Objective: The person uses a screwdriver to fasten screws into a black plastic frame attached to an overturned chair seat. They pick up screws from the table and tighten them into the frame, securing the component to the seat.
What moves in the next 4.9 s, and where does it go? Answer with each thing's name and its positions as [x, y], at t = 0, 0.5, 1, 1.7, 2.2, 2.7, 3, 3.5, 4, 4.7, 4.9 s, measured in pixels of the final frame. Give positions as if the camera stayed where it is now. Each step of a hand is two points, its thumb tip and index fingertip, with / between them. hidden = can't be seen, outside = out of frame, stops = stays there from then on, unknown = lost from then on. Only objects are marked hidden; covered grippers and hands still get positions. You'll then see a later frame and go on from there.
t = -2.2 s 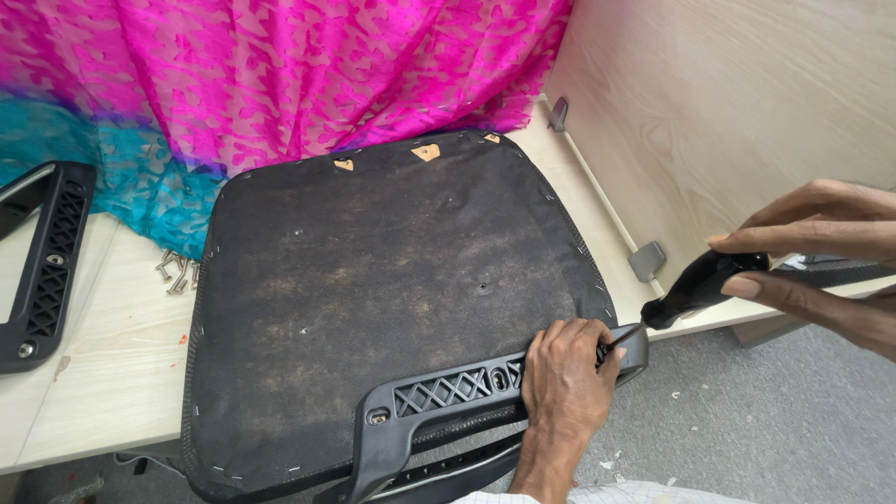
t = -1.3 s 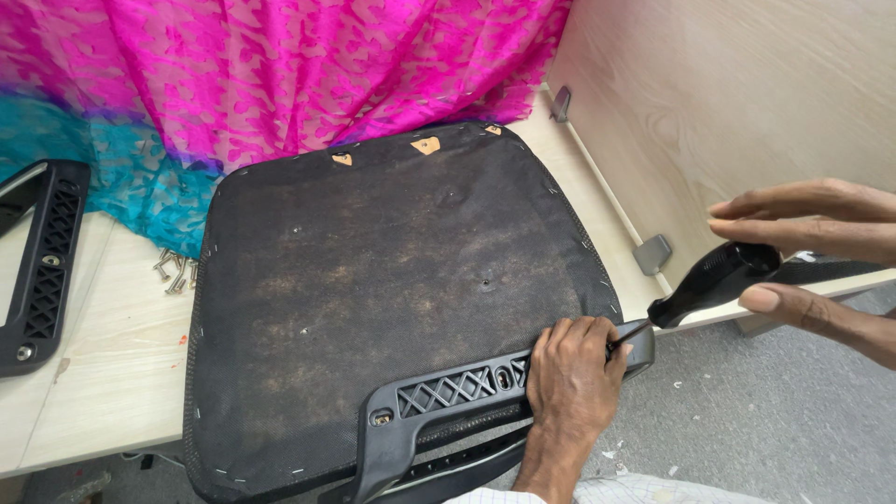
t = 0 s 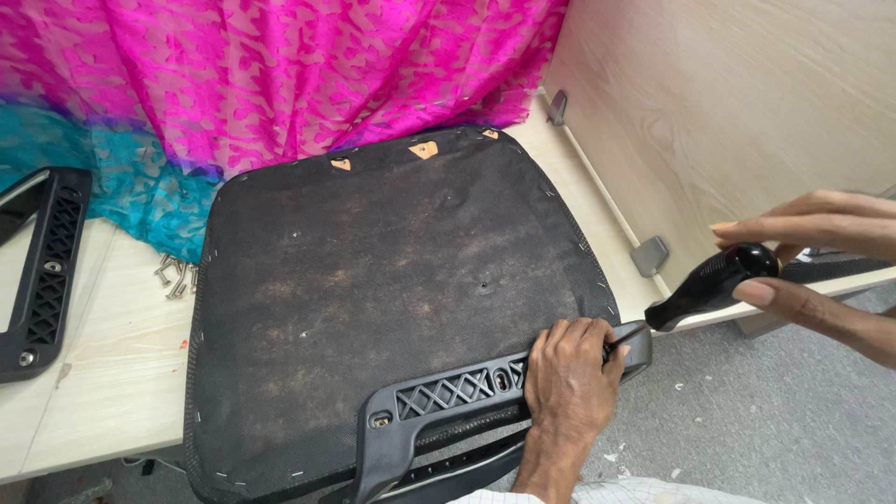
black-handled screwdriver: [694, 291] [703, 295] [704, 299] [705, 294] [701, 296] [702, 299] [706, 302] [700, 304] [723, 311] [708, 302] [711, 301]
right hand: [731, 295]/[731, 248] [746, 300]/[730, 255] [741, 298]/[737, 256] [754, 278]/[733, 234] [742, 291]/[732, 244] [753, 298]/[733, 253] [747, 300]/[743, 259] [737, 315]/[739, 261] [751, 331]/[738, 287] [732, 321]/[734, 259] [759, 312]/[726, 264]

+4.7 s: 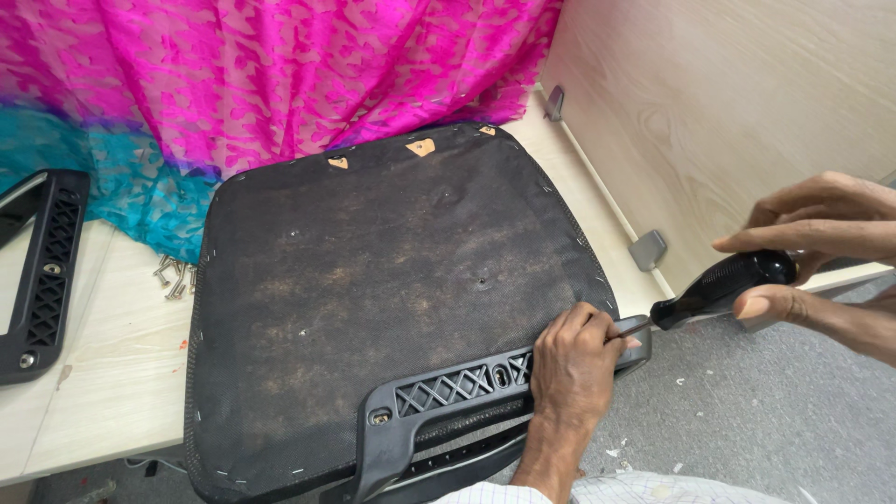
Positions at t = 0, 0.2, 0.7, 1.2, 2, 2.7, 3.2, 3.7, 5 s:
left hand: [638, 342]/[619, 339] [636, 344]/[616, 343] [636, 349]/[619, 330] [631, 346]/[621, 340] [630, 346]/[620, 335] [637, 346]/[622, 341] [637, 348]/[622, 341] [636, 347]/[620, 340] [625, 354]/[611, 344]
right hand: [728, 311]/[731, 249] [755, 301]/[722, 254] [751, 293]/[750, 252] [768, 286]/[728, 264] [769, 298]/[744, 257] [780, 295]/[754, 251] [769, 283]/[759, 243] [768, 292]/[751, 246] [757, 316]/[737, 264]

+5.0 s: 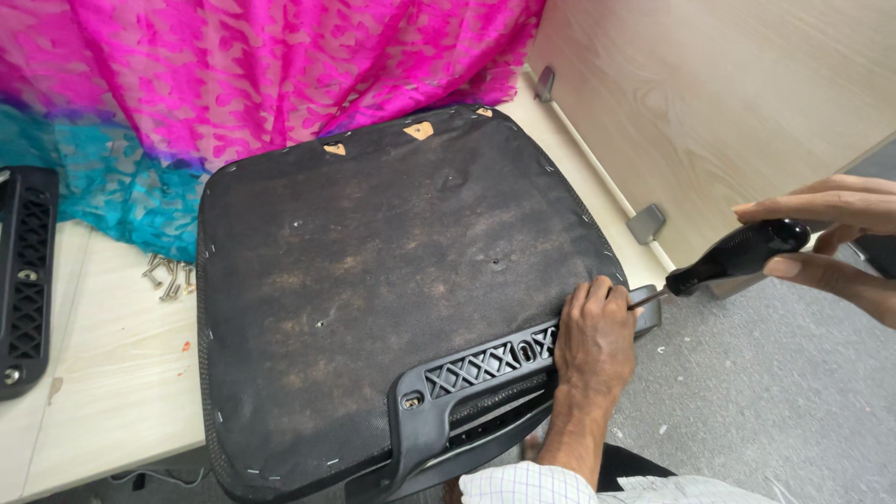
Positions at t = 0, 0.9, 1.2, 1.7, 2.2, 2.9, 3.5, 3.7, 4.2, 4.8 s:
black-handled screwdriver: [717, 263] [720, 254] [723, 249] [730, 245] [737, 249] [726, 247] [731, 251] [733, 248] [734, 249] [721, 245]
left hand: [641, 317]/[626, 309] [653, 315]/[638, 308] [659, 315]/[635, 299] [667, 321]/[641, 300] stops
right hand: [770, 268]/[747, 221] [761, 251]/[736, 216] [741, 256]/[750, 216] [750, 240]/[742, 191] [774, 241]/[744, 187] [766, 247]/[762, 201] [773, 251]/[761, 209] [780, 246]/[754, 190] [766, 248]/[788, 199] [753, 241]/[760, 200]

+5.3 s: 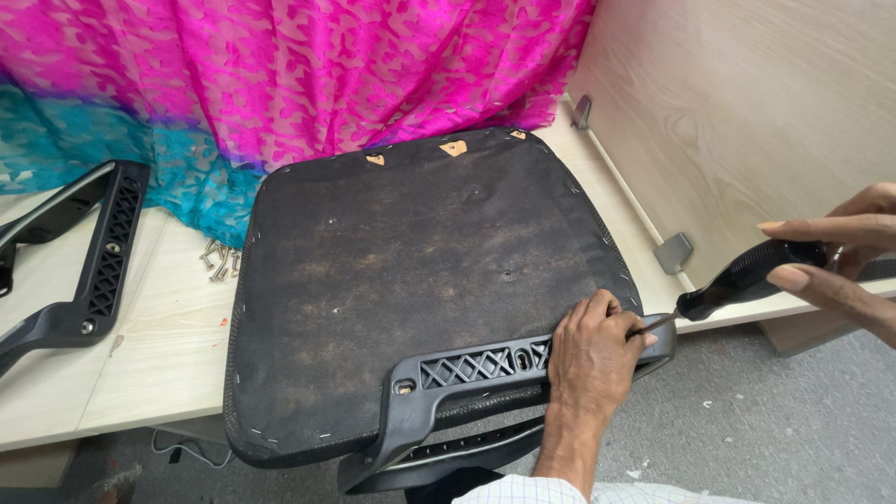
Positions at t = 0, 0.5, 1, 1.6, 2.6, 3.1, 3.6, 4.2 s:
right hand: [769, 278]/[780, 238] [799, 270]/[768, 237] [777, 274]/[762, 234] [783, 271]/[764, 224] [751, 274]/[778, 230] [778, 282]/[788, 239] [783, 279]/[788, 241] [763, 287]/[776, 250]

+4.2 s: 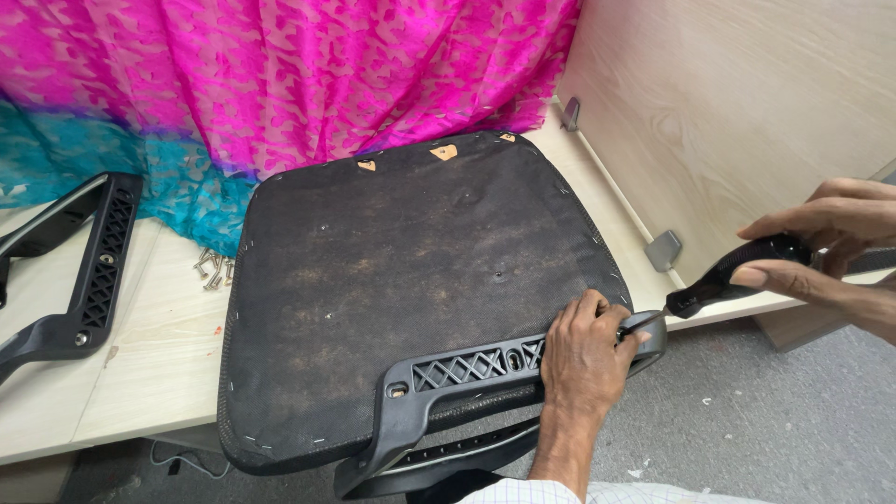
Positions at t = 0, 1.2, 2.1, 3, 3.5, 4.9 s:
right hand: [746, 281]/[757, 244] [779, 266]/[757, 241] [777, 251]/[756, 228] [772, 274]/[779, 231] [789, 266]/[755, 247] [750, 280]/[750, 249]

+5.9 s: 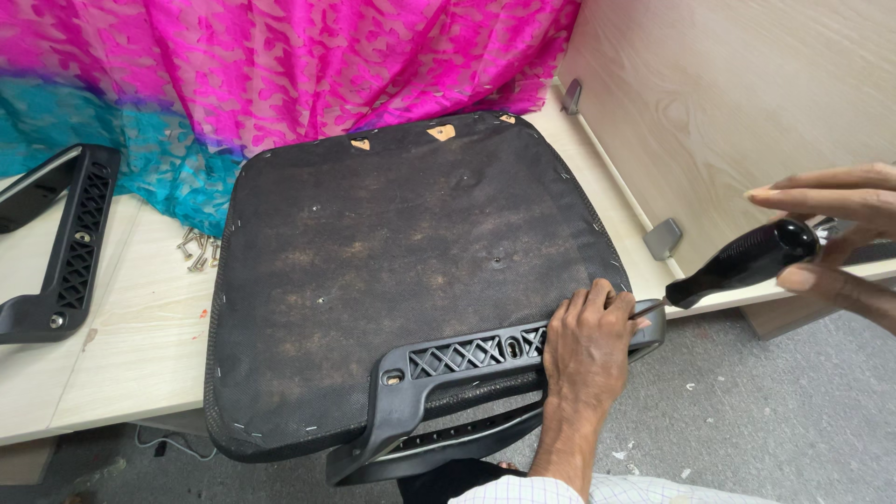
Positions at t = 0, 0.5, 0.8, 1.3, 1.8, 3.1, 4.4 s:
right hand: [777, 277]/[769, 212] [778, 263]/[785, 225] [803, 252]/[763, 210] [773, 263]/[792, 218] [798, 255]/[784, 228] [784, 252]/[833, 236] [748, 257]/[784, 228]

